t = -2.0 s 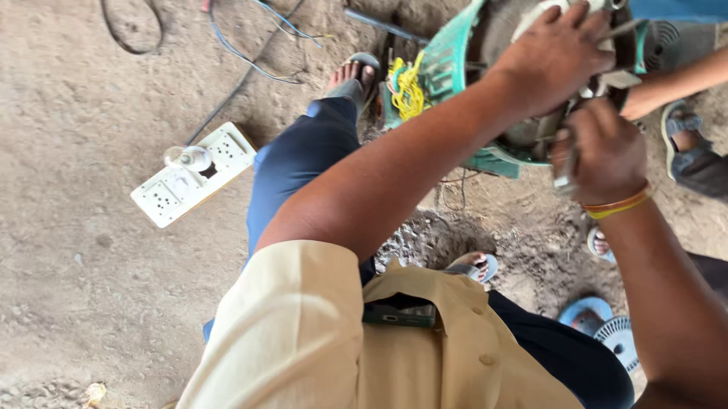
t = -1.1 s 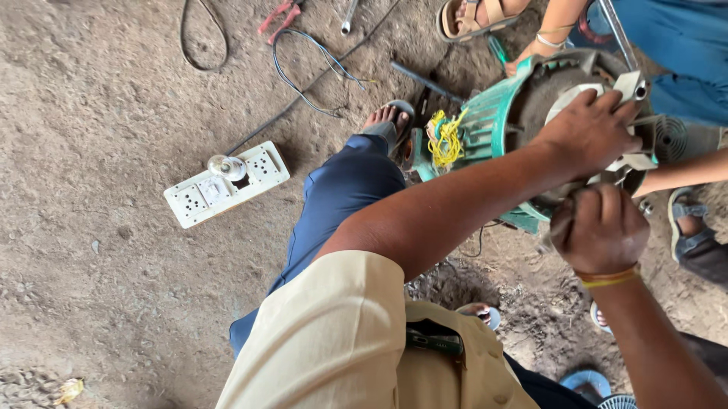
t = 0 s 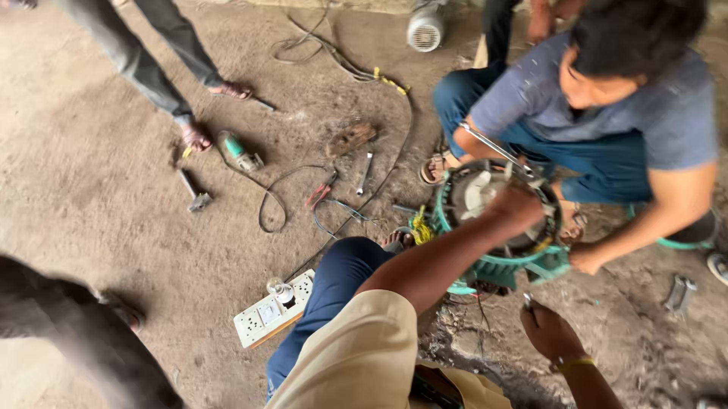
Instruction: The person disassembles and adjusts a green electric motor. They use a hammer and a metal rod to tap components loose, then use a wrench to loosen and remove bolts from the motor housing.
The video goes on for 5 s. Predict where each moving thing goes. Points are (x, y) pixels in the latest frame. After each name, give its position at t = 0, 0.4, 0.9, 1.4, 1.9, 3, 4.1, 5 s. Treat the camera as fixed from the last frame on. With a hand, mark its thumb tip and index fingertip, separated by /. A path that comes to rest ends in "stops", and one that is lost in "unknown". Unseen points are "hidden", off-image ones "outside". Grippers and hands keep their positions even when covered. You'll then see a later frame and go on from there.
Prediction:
small silver wrench: (529, 304) (531, 312) (523, 303) (520, 299) (518, 298) (514, 297) (527, 315) hidden
white motor cooling fan: (491, 199) (513, 213) (499, 204) (515, 203) (529, 208) (531, 209) (523, 207) (523, 207)
left hand: (512, 215)/(512, 218) (515, 217)/(522, 211) (507, 209)/(509, 206) (504, 204)/(509, 204) (508, 206)/(517, 203) (504, 205)/(513, 201) (454, 157)/(451, 152) (437, 109)/(441, 107)
right hand: (521, 317)/(525, 323) (529, 316)/(531, 315) (518, 311)/(518, 311) (521, 309)/(520, 308) (518, 307)/(519, 311) (517, 310)/(517, 314) (524, 315)/(528, 323) (536, 347)/(535, 352)

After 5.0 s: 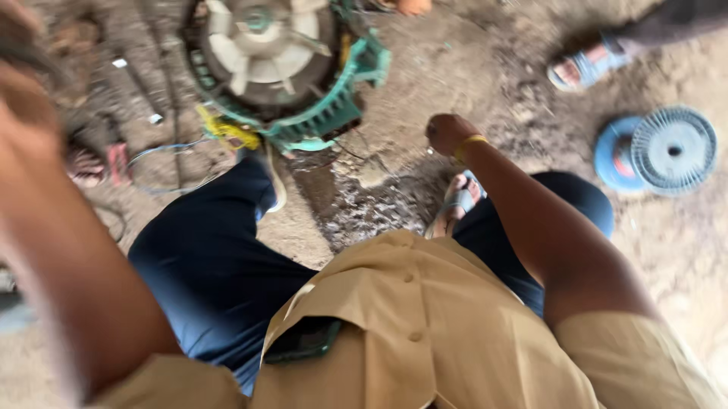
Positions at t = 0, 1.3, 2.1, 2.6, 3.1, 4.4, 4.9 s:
flat steel chisel: hidden (339, 100) (335, 97) (333, 93) (330, 90) (362, 104) (362, 104)
left hand: outside (248, 57)/(194, 19) (257, 72)/(206, 26) (260, 73)/(211, 30) (258, 72)/(205, 32) unknown
right hand: (429, 130)/(432, 133) (352, 117)/(363, 99) (345, 109)/(351, 100) (339, 106)/(347, 100) (340, 87)/(356, 79) (423, 70)/(436, 48) (431, 143)/(428, 125)

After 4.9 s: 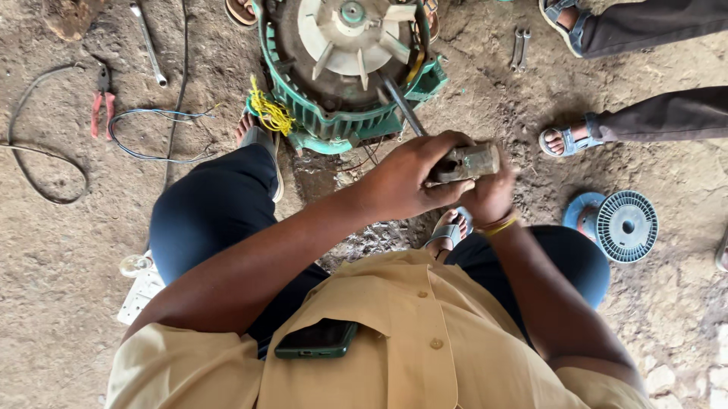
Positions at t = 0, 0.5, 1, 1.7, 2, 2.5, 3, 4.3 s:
hammer with metal handle: (464, 165) (444, 176) (435, 183) (443, 165) (473, 171) (452, 155) (457, 150) (447, 159)
left hand: (463, 191)/(471, 147) (378, 109)/(403, 95) (387, 110)/(404, 94) (386, 110)/(406, 91) (387, 111)/(404, 91) (383, 112)/(400, 90) (382, 109)/(400, 88) (378, 108)/(397, 87)
right hand: (462, 158)/(462, 142) (422, 171)/(429, 172) (406, 165)/(415, 162) (418, 165)/(418, 171) (440, 171)/(446, 157) (462, 174)/(451, 191) (460, 175)/(452, 190) (450, 180)/(444, 191)

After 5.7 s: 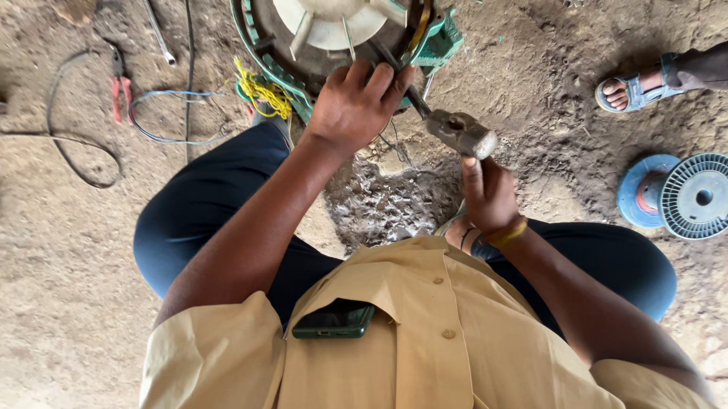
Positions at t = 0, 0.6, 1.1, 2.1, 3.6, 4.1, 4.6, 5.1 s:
flat steel chisel: (404, 82) (403, 81) (401, 79) (395, 78) (395, 77) (395, 78) stops
left hand: (387, 88)/(410, 62) (387, 88)/(407, 61) (385, 87)/(404, 57) (383, 86)/(400, 54) (381, 84)/(398, 51) (378, 85)/(397, 53) (378, 83)/(396, 50) (375, 83)/(392, 49)
right hand: (472, 155)/(464, 164) (482, 149)/(479, 170) (480, 150)/(480, 165) (475, 148)/(472, 171) stops

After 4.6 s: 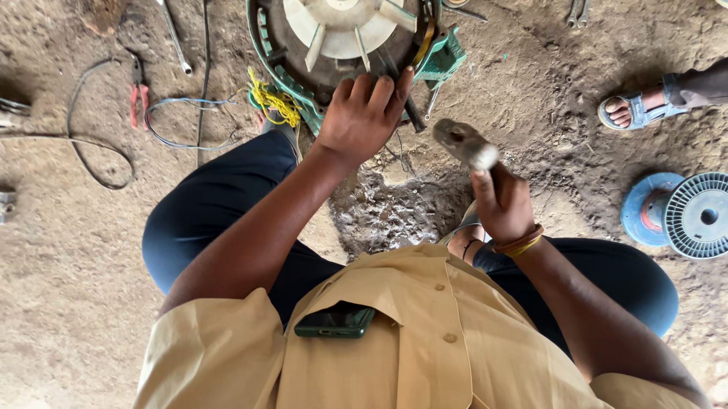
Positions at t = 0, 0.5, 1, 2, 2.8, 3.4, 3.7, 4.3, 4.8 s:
hammer with metal handle: (468, 147) (478, 151) (472, 139) (484, 140) (535, 176) (511, 147) (448, 142) (497, 170) (474, 137)
flat steel chisel: (403, 93) (400, 95) (402, 94) (407, 89) (407, 91) (407, 91) (408, 90) (406, 92) (377, 88)
left hand: (390, 98)/(407, 68) (386, 98)/(403, 67) (404, 93)/(406, 76) (396, 92)/(407, 64) stops
right hand: (480, 171)/(476, 181) (484, 174)/(477, 181) (482, 164)/(472, 171) (490, 167)/(480, 171) (522, 191)/(493, 180) (501, 170)/(485, 170) (461, 170)/(465, 183) (487, 171)/(481, 167) (482, 160)/(477, 182)

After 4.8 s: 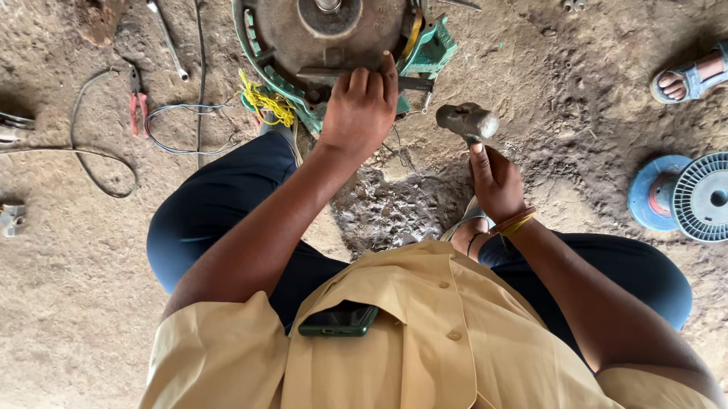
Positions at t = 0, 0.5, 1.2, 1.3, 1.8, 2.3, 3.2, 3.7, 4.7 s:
hammer with metal handle: (469, 125) (477, 154) (468, 179) (469, 156) (449, 150) (454, 152) (471, 160) stops
flat steel chisel: (366, 81) (367, 83) (375, 86) (377, 85) (388, 93) (477, 142) (481, 134) (483, 137) (496, 129)
green electric motor: (336, 50) (336, 50) (336, 50) (336, 50) (336, 50) (336, 50) (351, 37) (420, 41) (420, 41)
left hand: (386, 83)/(384, 58) (394, 92)/(387, 64) (396, 97)/(397, 75) (392, 99)/(399, 76) (409, 101)/(415, 82) (474, 174)/(492, 152) (406, 31)/(391, 34) (446, 89)/(437, 85) (350, 51)/(338, 49)
right hand: (478, 149)/(474, 171) (470, 144)/(468, 165) (461, 173)/(457, 171) (463, 168)/(458, 163) (430, 174)/(427, 169) (486, 115)/(455, 111) (470, 126)/(466, 118) (486, 114)/(469, 120) (481, 129)/(478, 123)

